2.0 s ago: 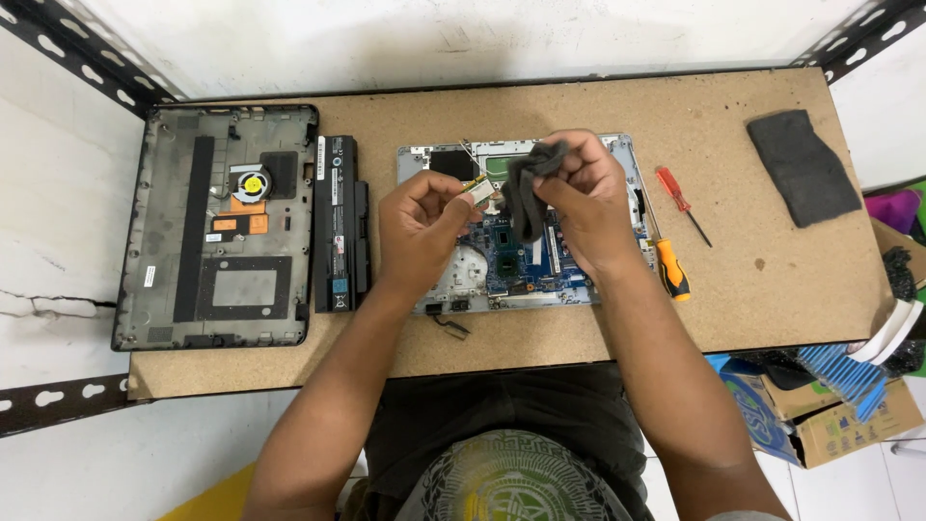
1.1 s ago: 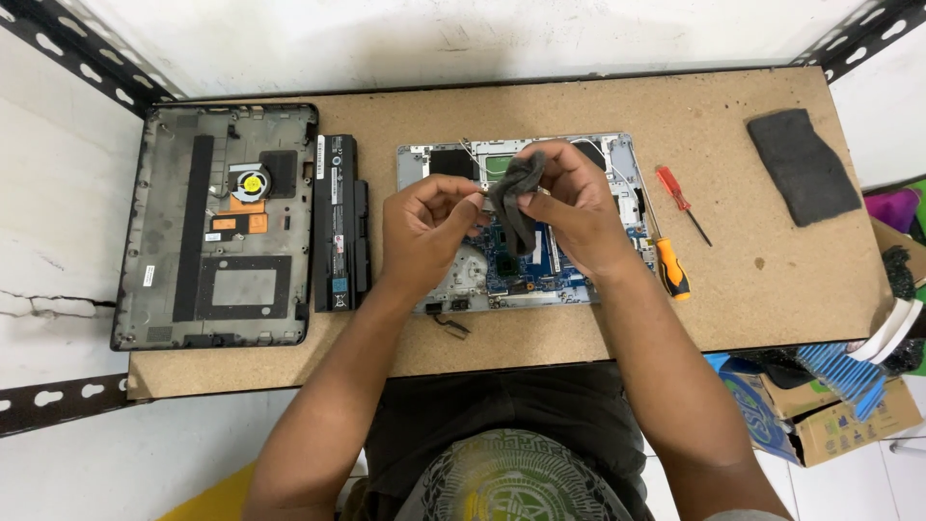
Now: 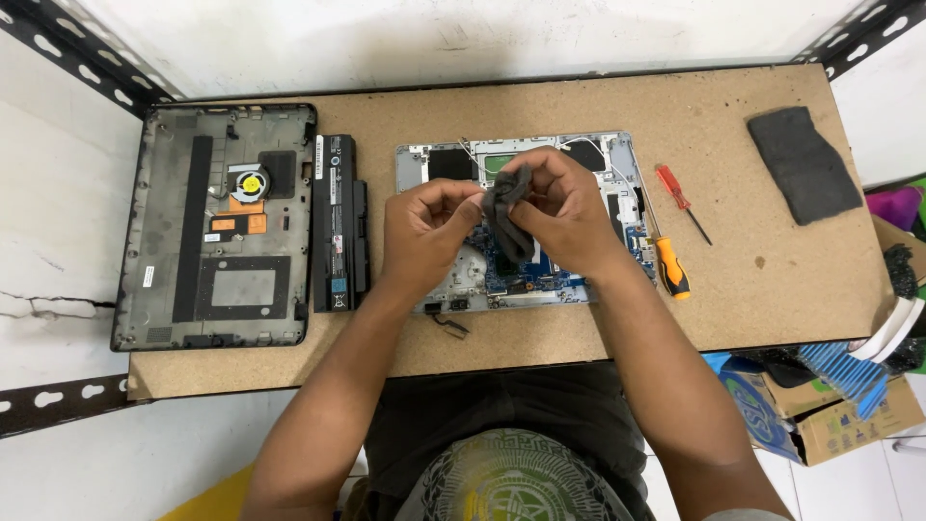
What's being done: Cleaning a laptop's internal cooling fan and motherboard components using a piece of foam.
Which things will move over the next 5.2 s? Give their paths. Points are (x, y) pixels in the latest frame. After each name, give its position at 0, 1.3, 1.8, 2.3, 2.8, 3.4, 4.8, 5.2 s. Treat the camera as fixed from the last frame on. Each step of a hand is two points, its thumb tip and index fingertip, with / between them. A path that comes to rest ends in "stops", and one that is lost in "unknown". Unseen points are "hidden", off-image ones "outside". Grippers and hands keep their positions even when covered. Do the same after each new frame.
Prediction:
left hand: (486, 196)/(487, 190) (486, 204)/(486, 196) (482, 208)/(484, 201) (481, 208)/(484, 203) (484, 206)/(486, 202) (472, 183)/(484, 193) (454, 201)/(460, 190) (458, 202)/(465, 203)

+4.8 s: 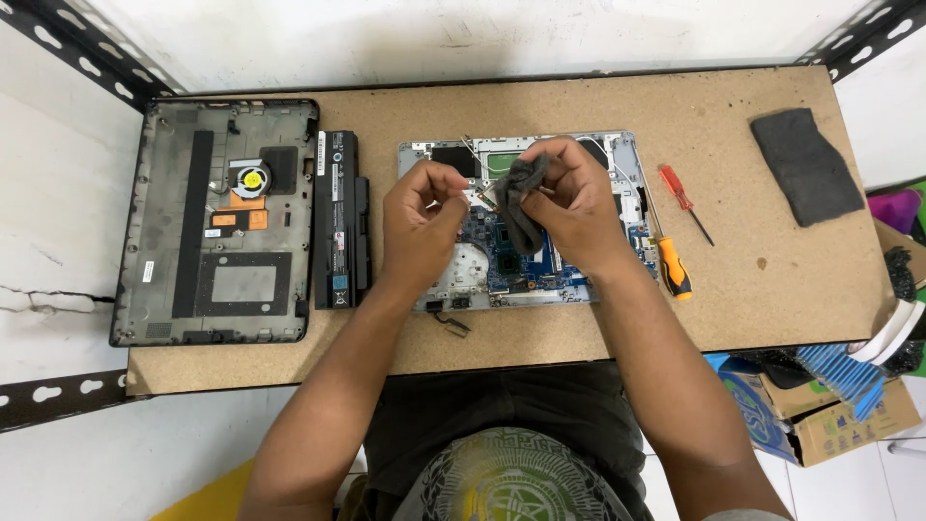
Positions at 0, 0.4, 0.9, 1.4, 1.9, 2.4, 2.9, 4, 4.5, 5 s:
crumpled dark gray foam piece: (519, 200) (519, 200) (518, 200) (519, 201) (522, 191) (510, 207) (522, 197) (508, 214) (507, 204) (506, 216)
left hand: (458, 198)/(464, 187) (461, 199)/(469, 200) (465, 202)/(468, 200) (498, 201)/(496, 197) (479, 192)/(481, 194) (497, 207)/(498, 203) (487, 204)/(489, 202) (501, 209)/(499, 213) (475, 194)/(480, 196) (490, 201)/(494, 198)

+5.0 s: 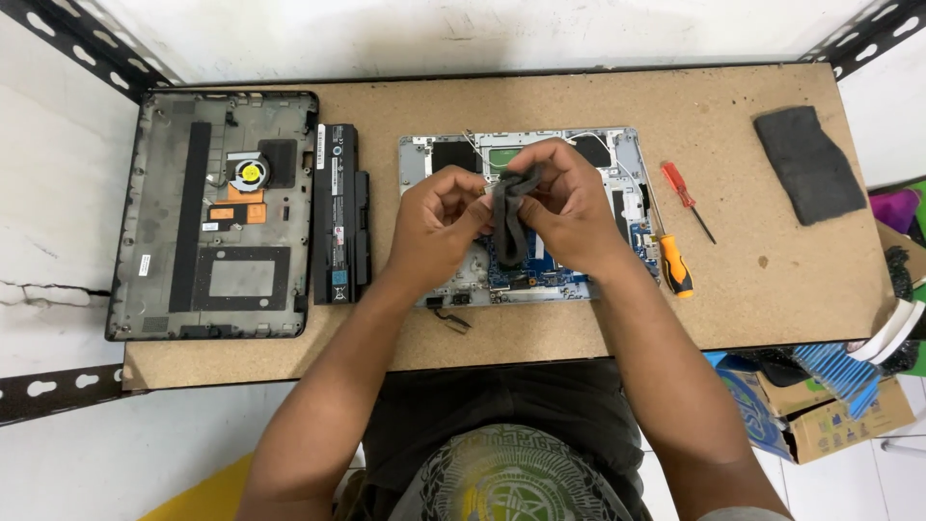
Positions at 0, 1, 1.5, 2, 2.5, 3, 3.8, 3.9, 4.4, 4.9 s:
small wireless card with white label: (488, 198) hidden hidden (478, 181) (481, 187) (485, 192) (489, 203) (485, 196) (482, 192) (478, 187)
left hand: (494, 196)/(498, 193) (496, 197)/(496, 195) (496, 196)/(496, 198) (475, 182)/(478, 186) (494, 201)/(495, 193) (486, 194)/(486, 193) (491, 198)/(491, 198) (486, 197)/(485, 198) (499, 207)/(503, 206) (496, 203)/(497, 210)
right hand: (511, 195)/(514, 164) (512, 194)/(517, 160) (520, 189)/(518, 169) (516, 183)/(526, 149) (511, 194)/(514, 163) (524, 186)/(526, 158) (519, 186)/(523, 161) (527, 180)/(535, 151) (509, 196)/(513, 162) (521, 199)/(520, 161)

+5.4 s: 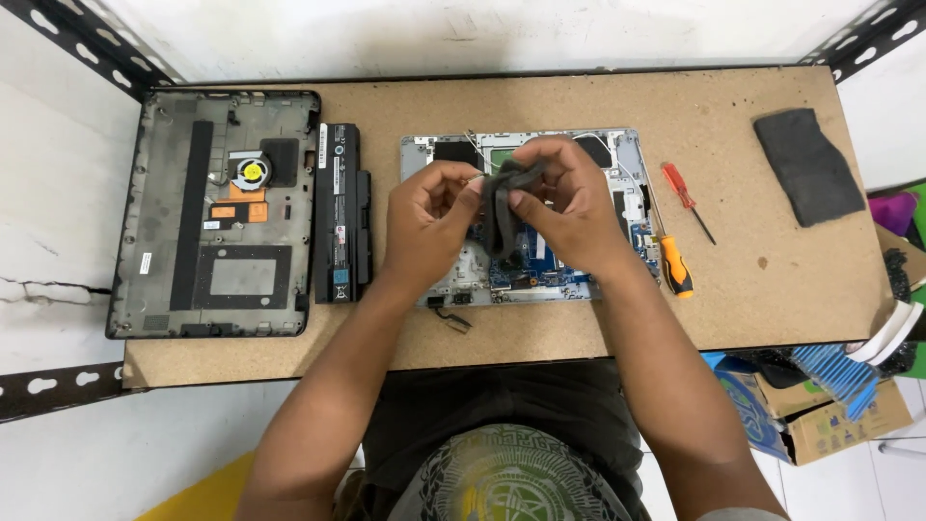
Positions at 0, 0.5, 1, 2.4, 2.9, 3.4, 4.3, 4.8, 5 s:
crumpled dark gray foam piece: (503, 203) (505, 215) (508, 211) (502, 215) (516, 188) (494, 180) (502, 186) (524, 167) (521, 162)
small wireless card with white label: (477, 182) hidden hidden hidden (486, 193) (485, 210) (488, 199) stops
left hand: (480, 181)/(487, 179) (490, 193)/(498, 193) (491, 191)/(496, 193) (488, 184)/(492, 197) (480, 176)/(481, 192) (479, 179)/(482, 191) (488, 186)/(491, 196) (479, 179)/(482, 191) (481, 179)/(484, 190)
right hand: (509, 194)/(517, 155) (521, 204)/(513, 165) (526, 198)/(526, 163) (508, 205)/(510, 169) (525, 179)/(538, 142) (515, 185)/(513, 162) (497, 211)/(515, 193) (528, 179)/(543, 166) (517, 188)/(529, 137)

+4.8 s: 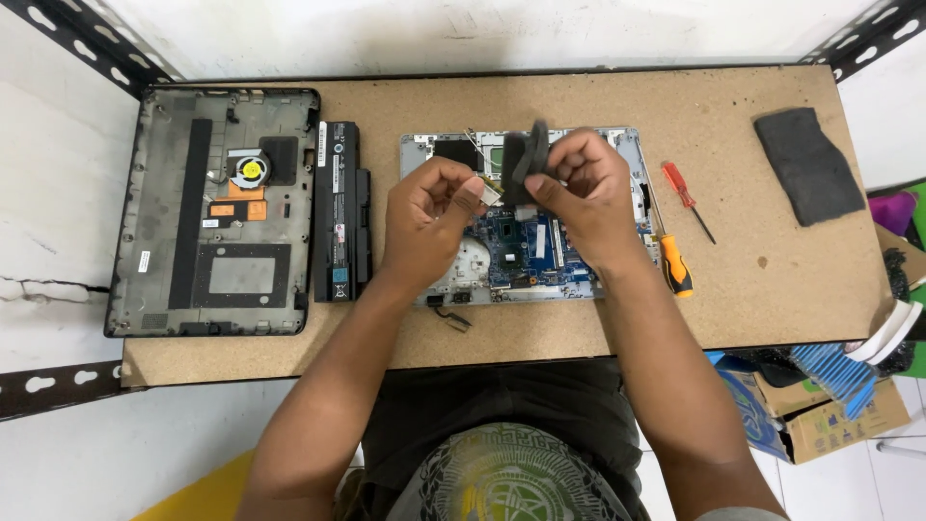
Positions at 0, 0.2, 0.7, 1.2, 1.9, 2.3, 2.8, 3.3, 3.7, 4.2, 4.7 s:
crumpled dark gray foam piece: (524, 165) (520, 160) (500, 187) (515, 172) (517, 187) (539, 161) (516, 186) (546, 162) (520, 179) (537, 167) (519, 179)
small wireless card with white label: (489, 191) (490, 192) (496, 214) (502, 197) (507, 206) (505, 197) (510, 210) (498, 196) (500, 197) (494, 188) (499, 194)
left hand: (478, 177)/(481, 189) (481, 177)/(484, 188) (490, 190)/(491, 201) (502, 194)/(497, 200) (505, 201)/(502, 201) (504, 200)/(498, 200) (508, 204)/(505, 209) (494, 196)/(492, 200) (499, 192)/(499, 196) (491, 186)/(491, 190) (496, 192)/(496, 193)
right hand: (528, 177)/(543, 165) (517, 187)/(529, 135) (501, 202)/(499, 176) (513, 185)/(517, 162) (510, 195)/(518, 173) (539, 172)/(548, 148) (509, 200)/(517, 179) (541, 166)/(556, 143) (512, 194)/(524, 172) (533, 172)/(549, 148) (511, 193)/(523, 174)

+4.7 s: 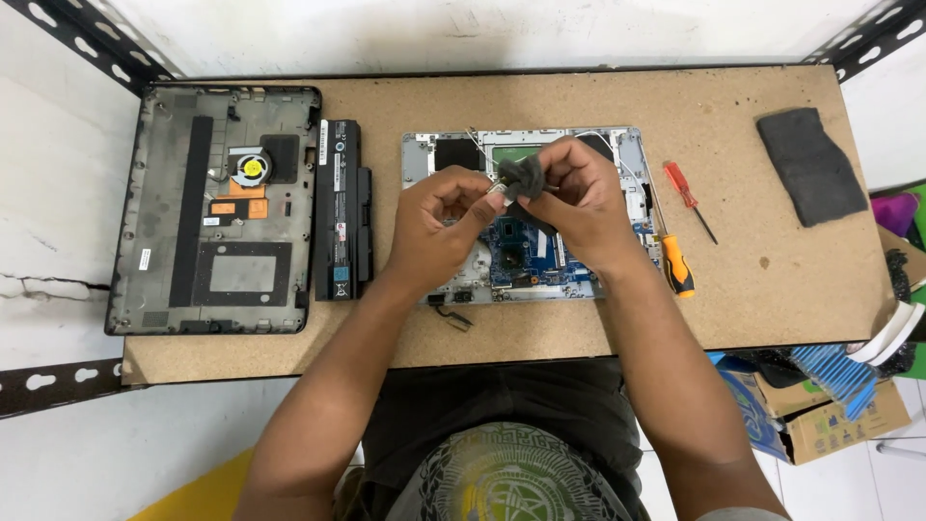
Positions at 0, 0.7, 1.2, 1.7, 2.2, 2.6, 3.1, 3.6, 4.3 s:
crumpled dark gray foam piece: (521, 178) (534, 176) (520, 178) (539, 171) (527, 173) (536, 170) (520, 178) (533, 171) (523, 180)
right hand: (512, 193)/(525, 173) (530, 178)/(544, 162) (511, 193)/(526, 173) (535, 174)/(550, 152) (521, 186)/(535, 167) (530, 176)/(549, 150) (513, 193)/(529, 174) (531, 178)/(548, 155) (516, 190)/(534, 174)

